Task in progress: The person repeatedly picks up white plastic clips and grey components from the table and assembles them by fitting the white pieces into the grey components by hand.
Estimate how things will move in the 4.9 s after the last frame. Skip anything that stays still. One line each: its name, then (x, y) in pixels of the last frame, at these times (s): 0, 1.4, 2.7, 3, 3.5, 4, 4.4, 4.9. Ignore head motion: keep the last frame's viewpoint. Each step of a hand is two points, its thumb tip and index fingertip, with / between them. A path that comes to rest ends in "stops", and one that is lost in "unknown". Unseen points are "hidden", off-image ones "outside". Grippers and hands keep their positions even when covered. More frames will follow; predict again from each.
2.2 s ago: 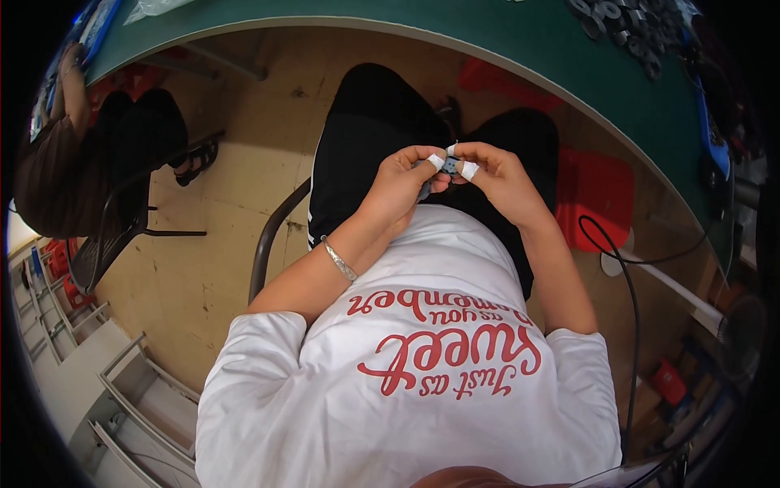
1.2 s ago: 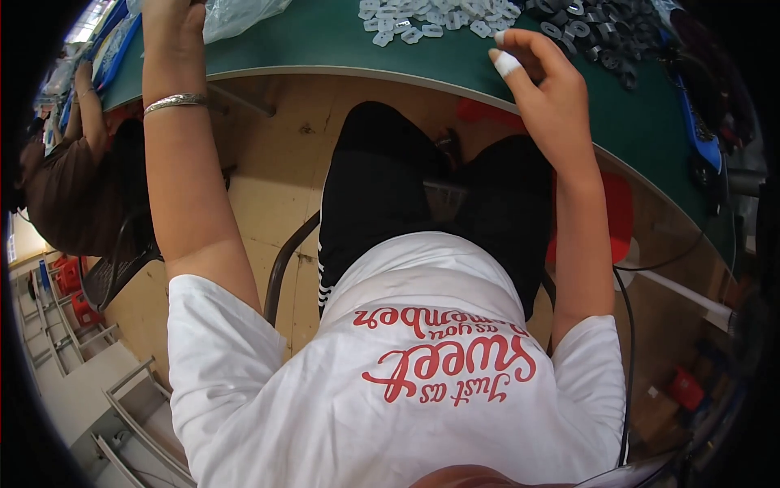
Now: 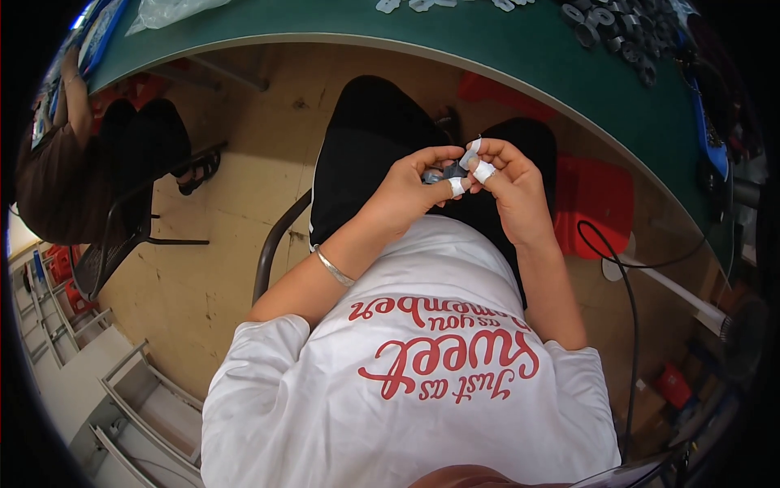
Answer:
grey plastic component: (455, 172) (451, 162) (458, 170) (446, 179) (449, 189) hidden hidden hidden
white plastic clip: (469, 157) (458, 158) hidden (446, 179) hidden hidden hidden hidden
grey plastic component: hidden hidden hidden hidden hidden hidden (418, 113) (442, 174)
grey plastic component: hidden hidden hidden hidden hidden hidden (400, 121) (435, 180)
left hand: (462, 181)/(463, 155) (451, 181)/(457, 145) (451, 182)/(458, 164) (440, 161)/(444, 180) (446, 173)/(446, 186) outside (402, 71)/(443, 64) (440, 151)/(459, 155)
right hand: (476, 162)/(474, 154) (464, 162)/(463, 161) (464, 181)/(466, 175) (462, 186)/(455, 180) (457, 189)/(450, 166) (535, 66)/(535, 40) (511, 9)/outside (530, 9)/outside

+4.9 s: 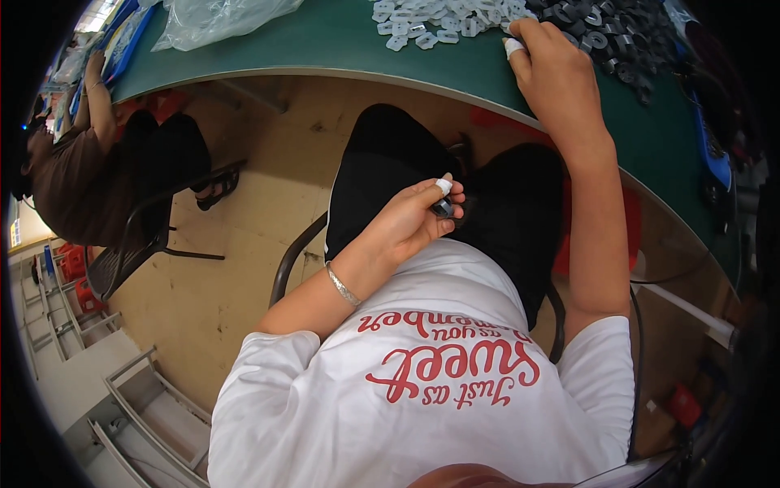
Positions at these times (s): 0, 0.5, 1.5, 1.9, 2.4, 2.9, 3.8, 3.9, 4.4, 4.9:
grey plastic component: (445, 205) (450, 201) (451, 203) (454, 200) (458, 202) (454, 210) (458, 213) (459, 214) (459, 215) (465, 220)
white plastic clip: hidden (489, 154) (463, 198) (467, 194) (462, 200) (457, 210) (461, 212) (461, 214) (461, 213) hidden
grey plastic component: (439, 211) (444, 209) (443, 211) (448, 215) (452, 216) (442, 222) (446, 223) (447, 225) (445, 226) (449, 231)
left hand: (443, 184)/(461, 187) (445, 181)/(465, 193) (447, 184)/(464, 182) (443, 182)/(455, 200) (449, 186)/(461, 205) (448, 192)/(454, 214) (447, 205)/(457, 211) (449, 207)/(458, 211) (447, 208)/(456, 212) (453, 208)/(464, 211)
right hand: (522, 46)/(519, 31) (504, 154)/(495, 140) (474, 199)/(468, 192) (477, 197)/(472, 189) (472, 204)/(474, 191) (468, 211)/(464, 200) (464, 215)/(458, 205) (464, 215)/(458, 206) (462, 216)/(457, 202) (467, 222)/(464, 218)

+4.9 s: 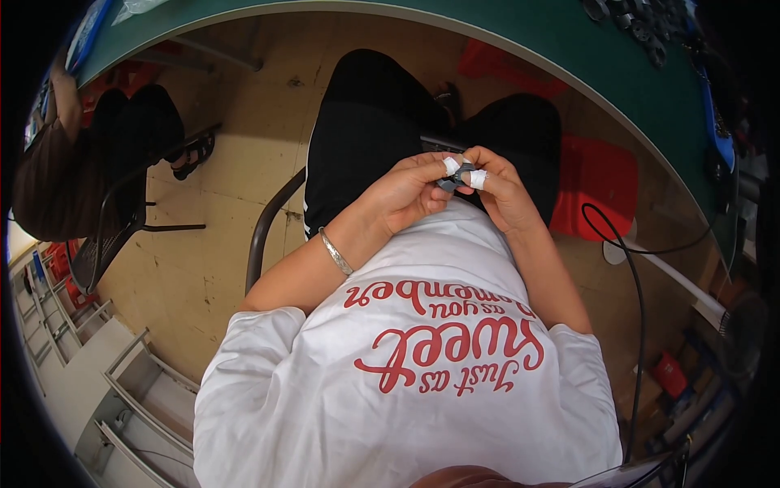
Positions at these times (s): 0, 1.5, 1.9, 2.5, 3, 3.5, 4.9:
grey plastic component: (446, 184) hidden hidden (460, 139) (461, 145) (463, 147) (460, 157)
white plastic clip: hidden hidden hidden (485, 120) (477, 137) (468, 142) hidden
left hand: (451, 159)/(463, 161) outside unknown
right hand: (467, 174)/(463, 170) (481, 41)/(490, 1) outside (495, 129)/(496, 117) (485, 146)/(486, 134) (478, 152)/(477, 138) (468, 162)/(463, 156)

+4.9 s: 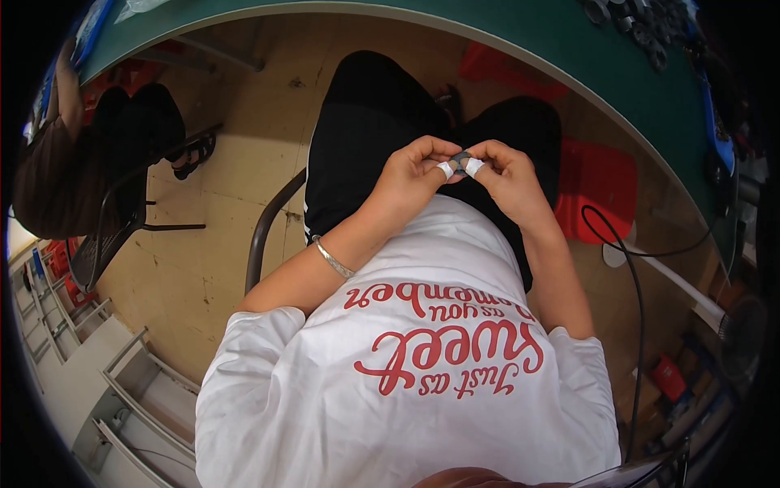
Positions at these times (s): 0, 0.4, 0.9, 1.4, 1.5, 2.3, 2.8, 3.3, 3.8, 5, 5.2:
handful of grey components: hidden hidden hidden hidden hidden hidden (625, 3) (582, 63) (454, 169) (442, 173) (439, 175)
left hand: (454, 166)/(460, 152) (451, 170)/(461, 156) (448, 167)/(458, 157) (455, 169)/(466, 159) (459, 163)/(471, 152) outside (609, 32)/(611, 18) (608, 37)/(613, 48) (464, 123)/(477, 159) (446, 144)/(465, 148) (447, 151)/(462, 154)
right hand: (468, 165)/(463, 158) (466, 174)/(464, 168) (471, 172)/(463, 161) (470, 172)/(468, 151) (473, 168)/(472, 143) (621, 42)/(634, 34) (631, 53)/(644, 42) (625, 39)/(631, 25) outside (483, 144)/(480, 120) (483, 151)/(476, 134)

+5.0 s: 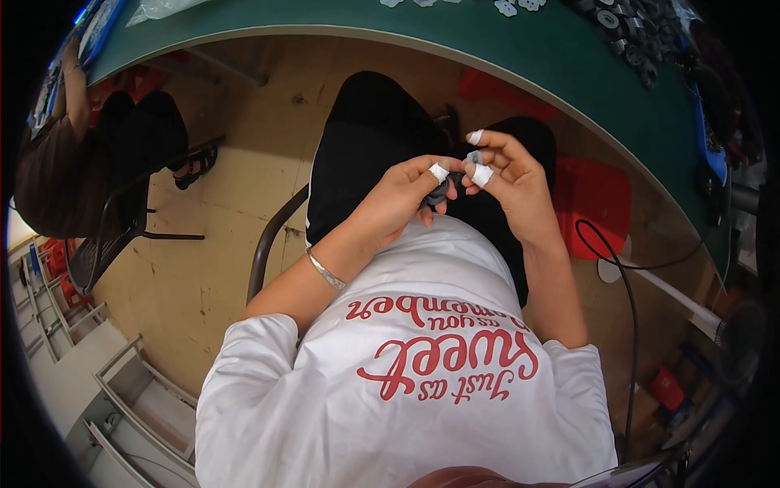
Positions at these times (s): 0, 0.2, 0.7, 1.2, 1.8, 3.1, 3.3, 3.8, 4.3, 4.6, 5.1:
handful of grey components: (438, 193) (434, 194) (427, 201) (421, 208) (421, 205) (419, 187) (420, 184) stops
white plastic clip: (473, 160) (474, 165) (463, 176) (458, 180) (455, 181) (451, 186) (450, 186) hidden hidden hidden hidden
left hand: (442, 165)/(460, 168) (443, 172)/(457, 174) (445, 177)/(452, 171) (443, 169)/(454, 169) (442, 181)/(454, 168) (443, 186)/(452, 176) (440, 186)/(450, 176) (446, 187)/(447, 188) stops
right hand: (476, 165)/(474, 142) (476, 172)/(470, 155) (469, 185)/(462, 163) (472, 189)/(464, 172) (467, 188)/(465, 176) (457, 188)/(453, 182) (462, 187)/(452, 180) (455, 193)/(452, 185) (458, 184)/(451, 172) (461, 186)/(456, 169) (519, 81)/(525, 35)

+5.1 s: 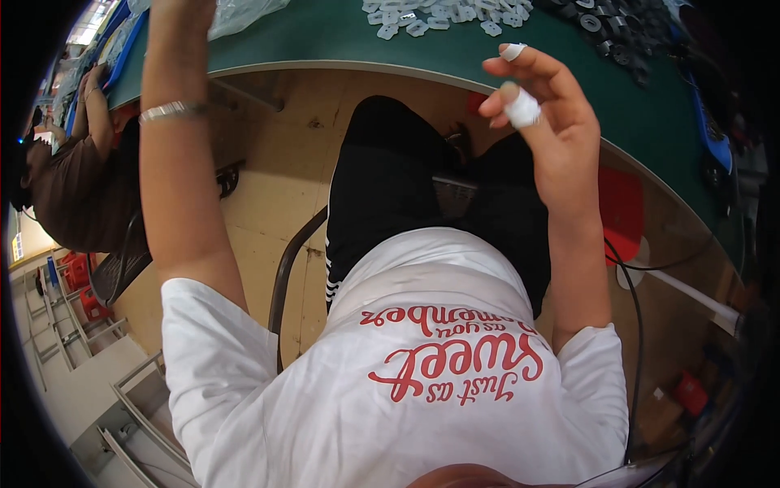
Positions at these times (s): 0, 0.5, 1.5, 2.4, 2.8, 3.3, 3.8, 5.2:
handful of grey components: (433, 195) (431, 187) (444, 210) (441, 214) (440, 216) (438, 220) hidden hidden
grey plastic component: hidden (460, 157) (469, 181) (472, 196) (466, 197) (465, 200) (465, 194) hidden
white plastic clip: hidden hidden (472, 179) (468, 191) (466, 197) (465, 202) (465, 195) hidden
left hand: outside (459, 156)/(472, 146) (460, 179)/(468, 172) (464, 194)/(473, 191) (457, 184)/(463, 188) (458, 188)/(462, 191) (457, 184)/(461, 184) (457, 209)/(466, 195)
right hand: (504, 95)/(508, 52) (522, 45)/(532, 38) (480, 183)/(482, 173) (480, 203)/(478, 198) (478, 195)/(471, 182) (474, 198)/(471, 180) (475, 194)/(471, 177) (482, 194)/(478, 174)

